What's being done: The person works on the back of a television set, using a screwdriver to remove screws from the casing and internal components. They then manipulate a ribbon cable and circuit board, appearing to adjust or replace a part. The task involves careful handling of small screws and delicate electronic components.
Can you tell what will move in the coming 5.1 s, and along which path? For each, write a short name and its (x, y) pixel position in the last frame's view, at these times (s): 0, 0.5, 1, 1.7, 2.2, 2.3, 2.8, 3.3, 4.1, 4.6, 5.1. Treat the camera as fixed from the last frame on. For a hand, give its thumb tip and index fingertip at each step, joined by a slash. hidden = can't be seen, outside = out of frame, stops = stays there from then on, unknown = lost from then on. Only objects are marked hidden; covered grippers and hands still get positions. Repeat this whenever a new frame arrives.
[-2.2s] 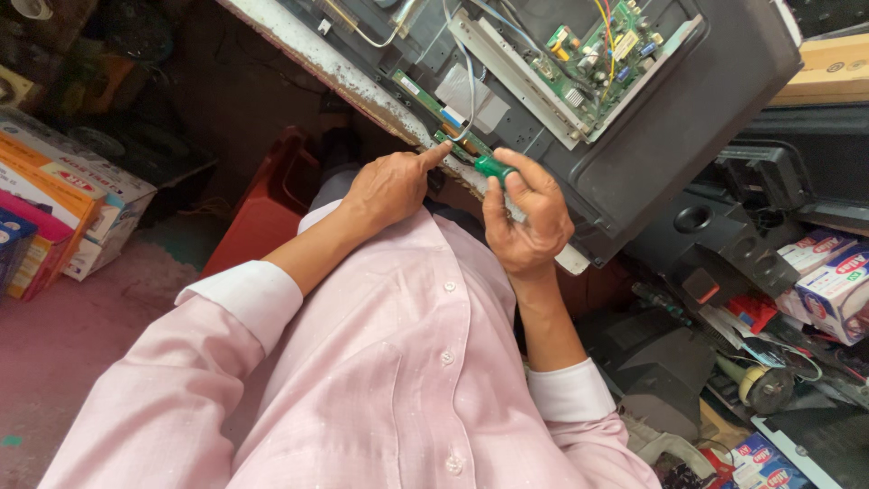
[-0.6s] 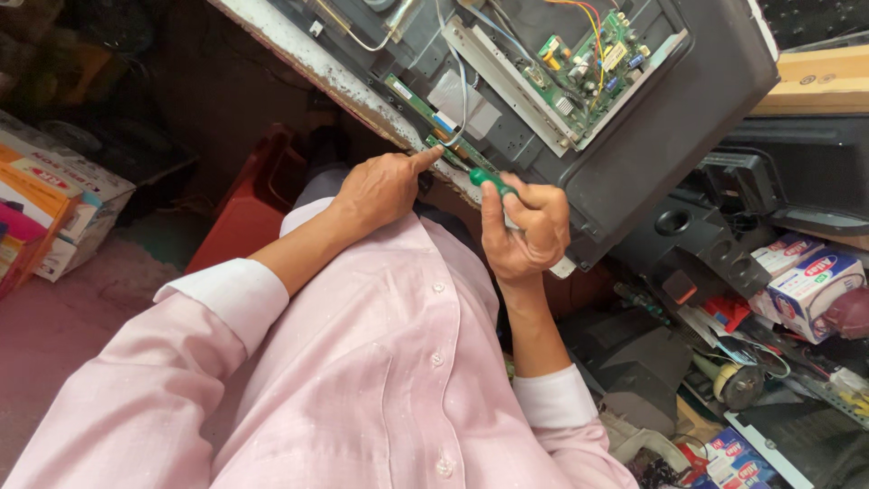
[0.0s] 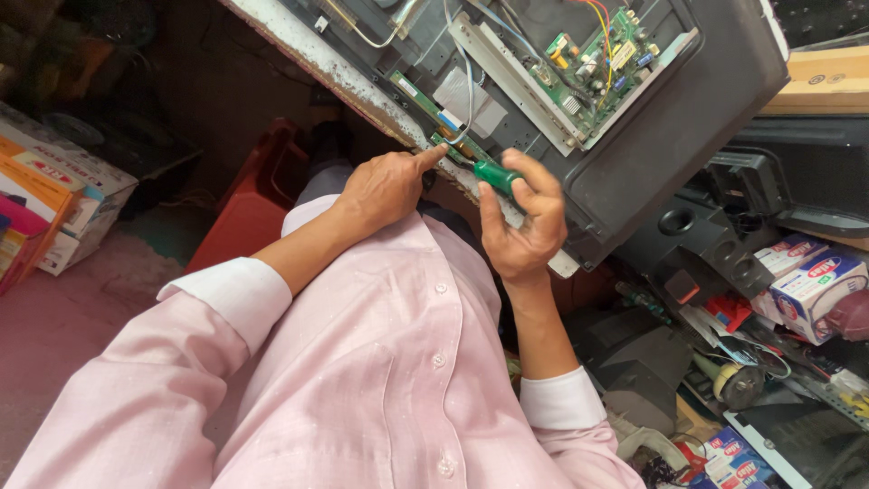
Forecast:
green-handled screwdriver: (485, 171) (534, 174) (535, 186) (535, 176) (530, 174) (528, 174) (510, 179) (503, 172) (471, 157) (464, 161) (470, 167)
left hand: (412, 178)/(441, 144) (400, 157)/(412, 135) (409, 125)/(417, 142) (425, 148)/(441, 140) (433, 153)/(438, 150) (432, 153)/(438, 150) (429, 161)/(435, 161) (419, 159)/(423, 147) (418, 153)/(416, 139) stops
right hand: (484, 184)/(519, 189) (540, 180)/(594, 163) (549, 197)/(615, 182) (548, 188)/(613, 172) (542, 184)/(607, 166) (539, 183)/(603, 165) (515, 192)/(566, 165) (502, 183)/(540, 173) (456, 162)/(492, 144) (461, 182)/(487, 147) (454, 186)/(486, 153)

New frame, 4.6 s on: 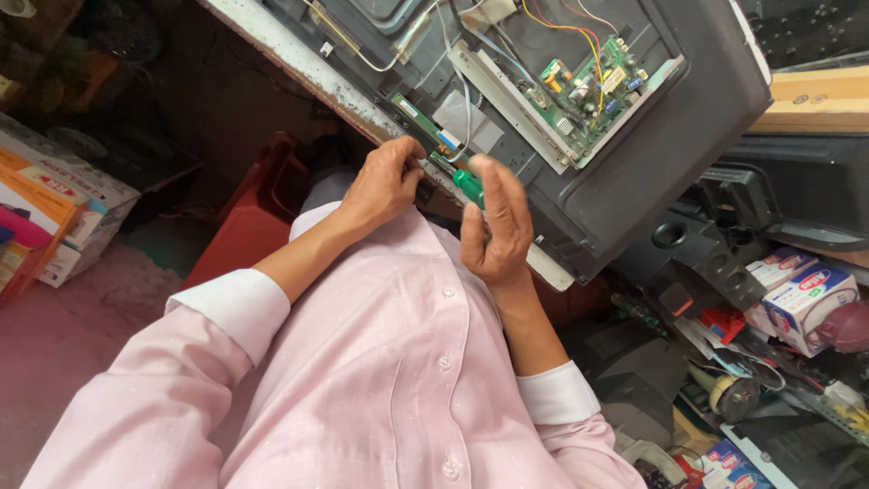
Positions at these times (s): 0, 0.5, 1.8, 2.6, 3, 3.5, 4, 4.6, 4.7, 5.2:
green-handled screwdriver: (463, 181) (467, 186) (457, 180) (467, 183) (627, 178) stops
left hand: (417, 169)/(420, 154) (414, 166)/(417, 152) (401, 159)/(402, 149) (416, 161)/(413, 148) (428, 162)/(423, 147) (430, 138)/(421, 106) (434, 138)/(432, 126) (430, 147)/(433, 119) (431, 148)/(432, 117) (431, 146)/(430, 125)
right hand: (460, 200)/(484, 168) (453, 203)/(484, 173) (441, 200)/(474, 207) (462, 184)/(491, 176) (650, 151)/(688, 134) (504, 149)/(508, 138) (454, 147)/(439, 116) (459, 141)/(461, 109) (458, 144)/(467, 110) (477, 168)/(489, 148)

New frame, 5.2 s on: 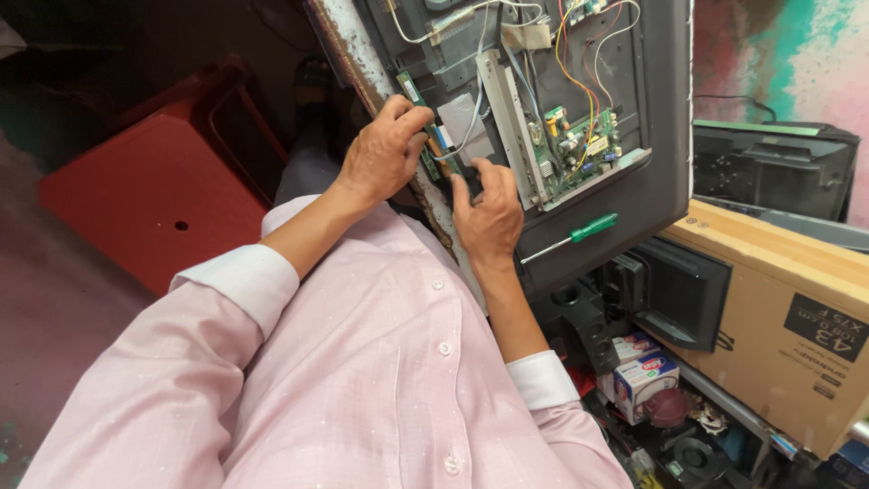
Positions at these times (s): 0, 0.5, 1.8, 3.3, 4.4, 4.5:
left hand: (423, 138)/(431, 117) (424, 140)/(433, 124) (431, 105)/(408, 118) (436, 114)/(404, 80) stops
right hand: (457, 176)/(475, 162) (449, 186)/(461, 173) (449, 186)/(459, 177) (452, 134)/(481, 123) stops

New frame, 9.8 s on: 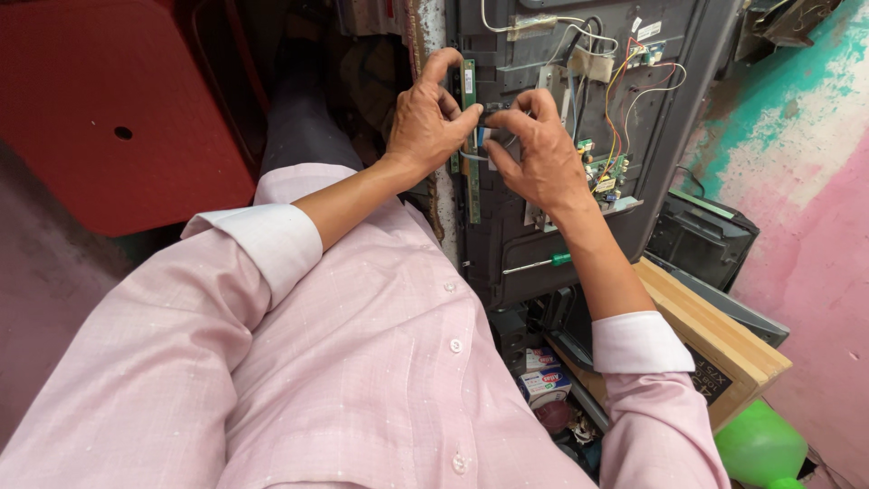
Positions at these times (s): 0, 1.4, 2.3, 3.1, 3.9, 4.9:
right hand: (490, 146)/(493, 118) (491, 132)/(497, 135) stops

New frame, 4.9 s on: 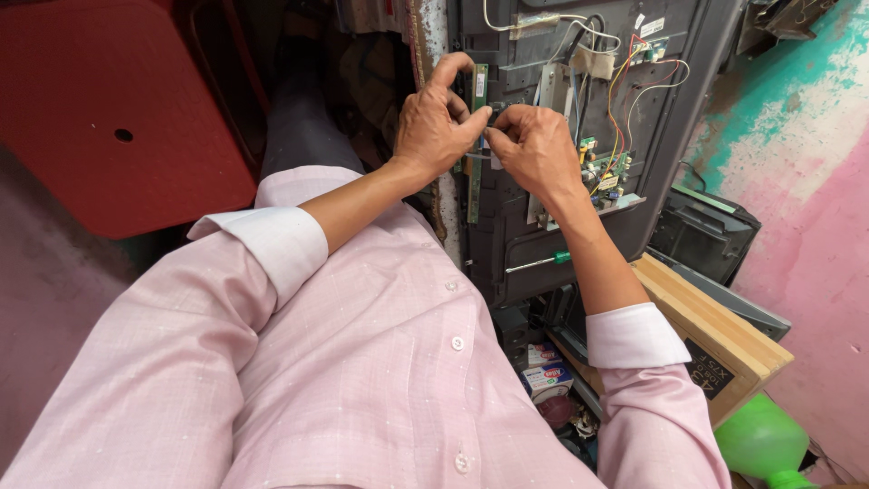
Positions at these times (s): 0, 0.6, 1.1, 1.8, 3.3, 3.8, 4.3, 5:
long narrow green circuit board: (477, 145) (476, 146) (473, 143) (470, 144) (432, 123) (417, 113) (411, 124) (397, 130)
left hand: (485, 111)/(470, 65) (486, 110)/(469, 76) (468, 129)/(466, 105) (471, 129)/(462, 102) (450, 80)/(461, 47) (434, 69)/(445, 32) (432, 81)/(437, 47) (223, 0)/outside
right hand: (489, 131)/(496, 131) (487, 132)/(493, 129) (486, 131)/(490, 129) (484, 129)/(489, 128) (448, 202)/(461, 200) (454, 204)/(465, 201) (446, 197)/(457, 209) (325, 288)/(325, 277)

